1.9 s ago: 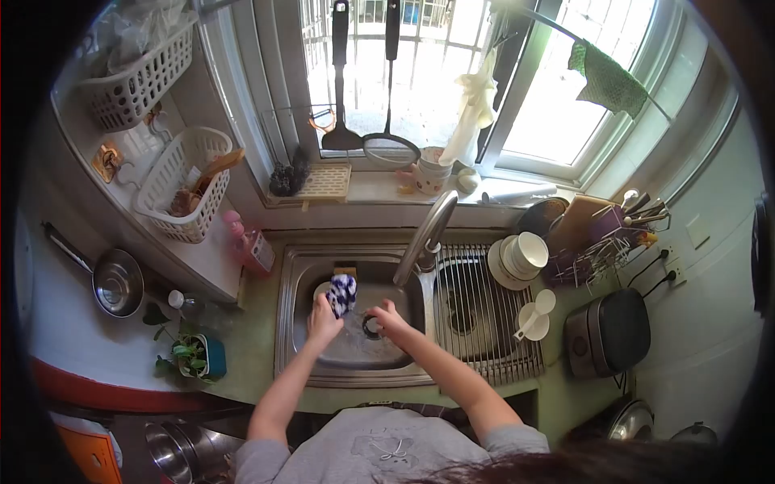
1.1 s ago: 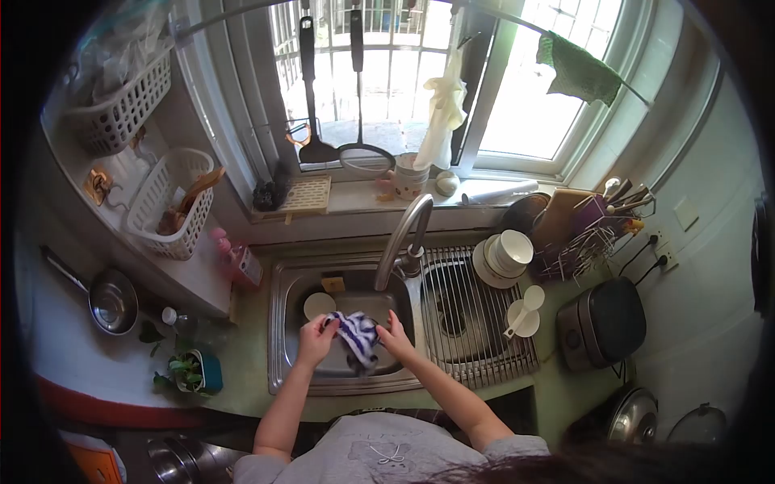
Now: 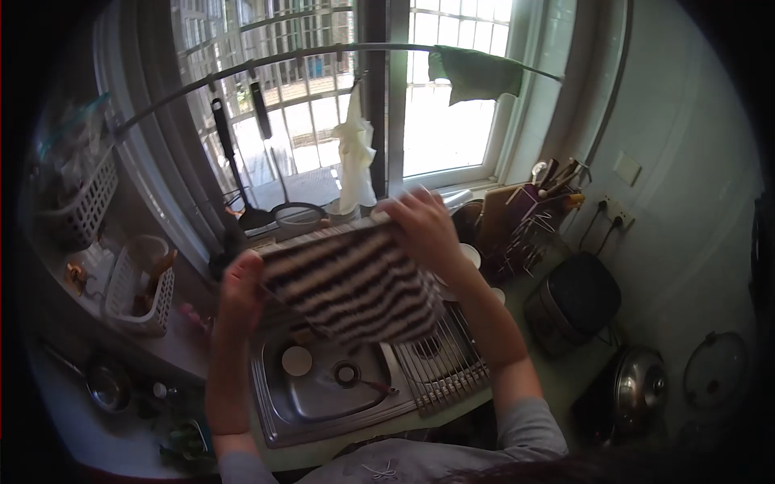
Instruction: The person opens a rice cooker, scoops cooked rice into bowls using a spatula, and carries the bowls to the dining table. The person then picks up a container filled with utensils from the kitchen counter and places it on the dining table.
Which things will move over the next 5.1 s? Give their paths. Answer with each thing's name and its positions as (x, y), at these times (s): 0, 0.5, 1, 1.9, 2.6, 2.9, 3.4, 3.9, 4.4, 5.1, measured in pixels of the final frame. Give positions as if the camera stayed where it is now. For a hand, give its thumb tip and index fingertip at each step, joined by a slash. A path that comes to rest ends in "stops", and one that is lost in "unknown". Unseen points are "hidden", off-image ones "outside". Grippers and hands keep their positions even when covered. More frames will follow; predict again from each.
purple and white striped cloth: (354, 284) (354, 276) (341, 272) stops
black rice cooker lid: (585, 293) (585, 293) (585, 293) (585, 293) (585, 293) (585, 291) (629, 247) stops
white rice paddle: (490, 311) (490, 311) (490, 311) (490, 311) (490, 311) (490, 311) (491, 306) (414, 340) (404, 360) (512, 308)
white bowl: (469, 257) (469, 257) (469, 257) (469, 257) (469, 257) (469, 257) (469, 257) (469, 257) (457, 258) (564, 300)
left hand: (253, 255)/(269, 261) (296, 336)/(304, 342) (390, 381)/(387, 362) (476, 377)/(481, 361) (549, 354)/(545, 330) (546, 356)/(544, 330) (498, 319)/(493, 306) (427, 344)/(430, 348) (417, 365)/(420, 369) (509, 316)/(506, 311)
right hand: (390, 226)/(385, 208) (371, 317)/(372, 288) (507, 372)/(514, 361) (520, 414)/(529, 407) (600, 320)/(608, 308) (612, 306)/(619, 294) (639, 287)/(646, 277) (497, 301)/(489, 297) (453, 270)/(443, 267) (575, 311)/(561, 302)

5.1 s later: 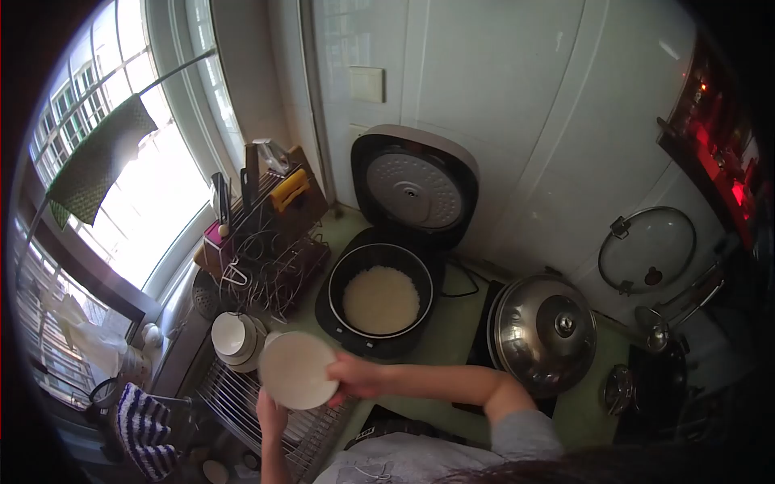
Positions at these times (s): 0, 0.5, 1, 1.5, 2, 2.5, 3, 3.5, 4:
white rice paddle: (307, 348) (354, 264) (370, 285) (386, 305) (373, 264) (386, 272) (376, 298) (408, 275) hidden
white bowl: (298, 370) (474, 332) (472, 323) (469, 298) (433, 278) (403, 284) (396, 290) (440, 282) (463, 289)
left hand: (278, 390)/(276, 383) (365, 268)/(360, 271) (382, 291)/(379, 290) (387, 300)/(381, 299) (361, 273)/(354, 276) (346, 289)/(345, 287) (356, 309)/(359, 299) (387, 288)/(385, 285) (386, 302)/(381, 301)
right hand: (323, 375)/(305, 365) (491, 347)/(480, 335) (483, 331)/(487, 311) (464, 316)/(491, 283) (434, 289)/(449, 274) (407, 299)/(416, 286) (404, 310)/(408, 292) (442, 299)/(451, 284) (464, 303)/(474, 293)

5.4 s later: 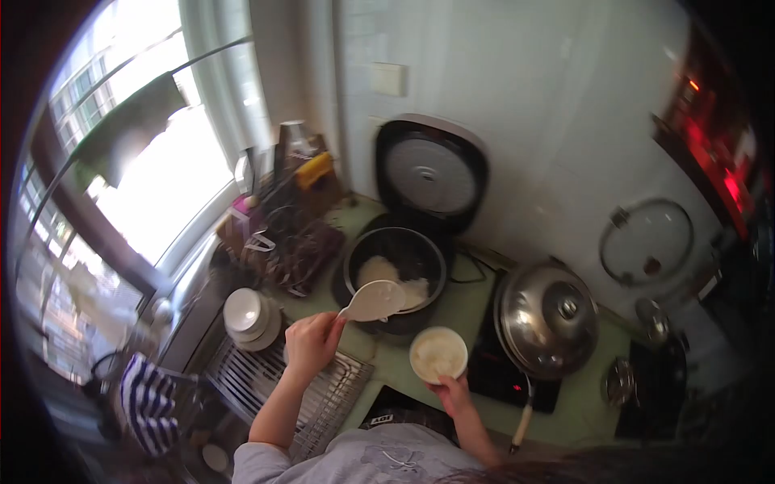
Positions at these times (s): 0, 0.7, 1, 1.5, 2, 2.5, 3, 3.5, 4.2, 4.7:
white rice paddle: (366, 305) (226, 307) (206, 311) (331, 323) (394, 271) (397, 270) (400, 269) (420, 251) (391, 257) (383, 254)
white bowl: (243, 310) (243, 310) (231, 313) (359, 346) (487, 292) (480, 289) (469, 278) (447, 271) (470, 267) (475, 279)
left hand: (342, 321)/(334, 320) (231, 323)/(228, 323) (219, 331)/(215, 319) (332, 350)/(331, 343) (388, 273)/(384, 272) (396, 293)/(387, 292) (389, 274)/(380, 275) (390, 261)/(391, 258) (378, 255)/(375, 257) (398, 275)/(397, 275)
right hand: (441, 378)/(449, 356) (433, 376)/(434, 369) (411, 397)/(411, 389) (378, 356)/(360, 339) (465, 306)/(506, 286) (460, 304)/(498, 287) (464, 289)/(487, 275) (457, 286)/(464, 270) (482, 281)/(485, 268) (488, 295)/(489, 280)

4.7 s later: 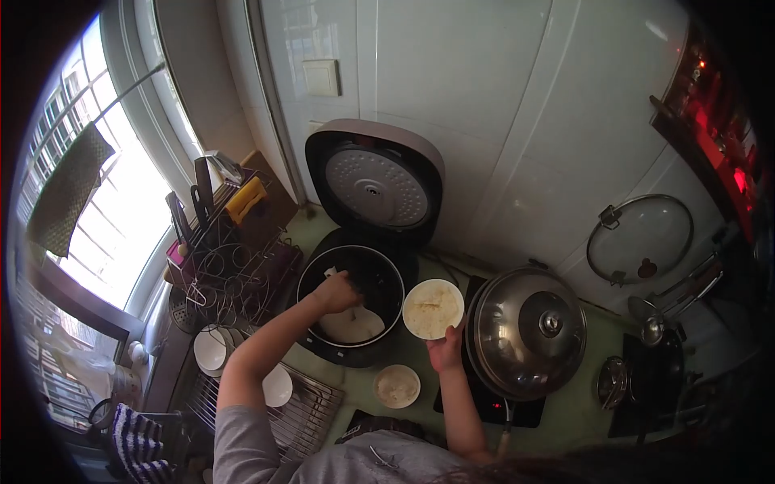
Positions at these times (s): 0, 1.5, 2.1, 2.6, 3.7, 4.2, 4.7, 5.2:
white rice paddle: (335, 280) (331, 332) (246, 403) (201, 408) (221, 416) (325, 276) (320, 294) (346, 305)
white bowl: (434, 310) (373, 347) (312, 421) stops
white bowl: (211, 350) (211, 350) (211, 350) (211, 350) (227, 381) (343, 414) (421, 345) (424, 320)
left hand: (353, 301)/(353, 300) (313, 344)/(304, 345) (244, 415)/(250, 420) (210, 421)/(215, 423) (209, 412)/(213, 406) (338, 293)/(335, 295) (318, 308)/(320, 308) (329, 303)/(331, 299)
right hand: (450, 327)/(454, 303) (392, 364)/(385, 338) (323, 418)/(317, 401) (285, 389)/(286, 372) (245, 401)/(237, 382) (370, 419)/(348, 389) (433, 363)/(449, 324) (424, 339)/(450, 314)

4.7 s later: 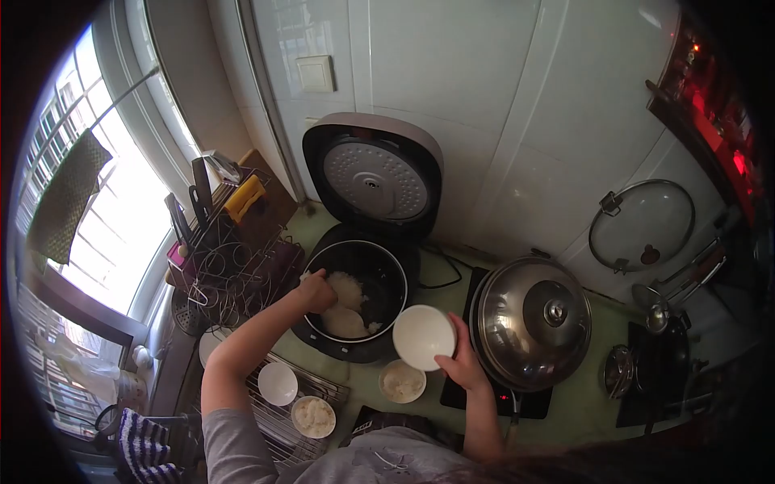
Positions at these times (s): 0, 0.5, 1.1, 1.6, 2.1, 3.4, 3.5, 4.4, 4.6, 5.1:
white rice paddle: (322, 290) (348, 299) (374, 287) (359, 267) (344, 283) (288, 371) (257, 382) (263, 367) (278, 370) (276, 384)
white bowl: (425, 338) (428, 313) (405, 299) (429, 293) (429, 301) (401, 317) (403, 316) (378, 336) (370, 344) (403, 335)
left hand: (321, 305)/(323, 304) (331, 299)/(333, 294) (346, 296)/(345, 290) (338, 277)/(337, 277) (345, 298)/(343, 297) (275, 390)/(271, 389) (254, 402)/(251, 401) (266, 390)/(255, 383) (280, 390)/(270, 384) (208, 359)/(206, 360)
right hand: (438, 356)/(452, 315) (428, 332)/(453, 306) (401, 324)/(426, 297) (421, 316)/(447, 293) (428, 323)/(450, 300) (409, 340)/(415, 317) (409, 337)/(416, 314) (390, 359)/(396, 331) (385, 365)/(387, 338) (413, 360)/(422, 329)

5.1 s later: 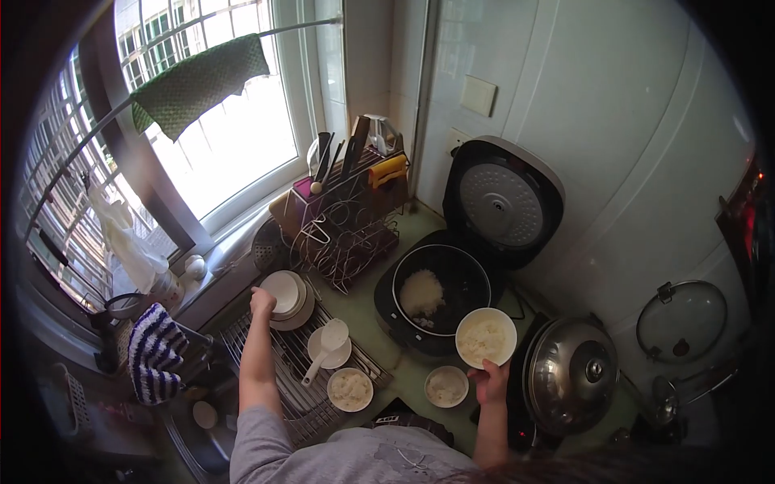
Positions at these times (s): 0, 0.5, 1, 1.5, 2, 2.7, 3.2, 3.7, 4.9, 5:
black rice cooker lid: (504, 201) (504, 201) (504, 201) (504, 201) (504, 201) (504, 201) (504, 201) (504, 201) (446, 277) (444, 280)
white bowl: (350, 390) (350, 390) (350, 390) (350, 390) (351, 389) (294, 410) (294, 410) (307, 404) (358, 395) (358, 394)
white bowl: (486, 339) (480, 337) (449, 340) (418, 360) (423, 371) (395, 385) (366, 412) (349, 452) (359, 450) (359, 450)
white bowl: (280, 292) (270, 291) (242, 378) (296, 410) (295, 408) (302, 411) (307, 412) (325, 401) (381, 395) (381, 394)
left hand: (268, 297)/(264, 297) (266, 303)/(267, 297) (243, 385)/(246, 378) (279, 415)/(273, 414) (334, 394)/(336, 400) (274, 416)/(274, 416) (289, 418)/(285, 403) (302, 416)/(296, 396) (347, 404)/(349, 378) (347, 404)/(349, 377)
right hand: (485, 363)/(498, 341) (481, 360)/(491, 338) (454, 363)/(460, 338) (427, 382)/(431, 355) (432, 395)/(438, 365) (409, 403)/(411, 373) (387, 421)/(382, 393) (374, 455)/(354, 433) (441, 337)/(445, 308) (427, 352)/(429, 325)

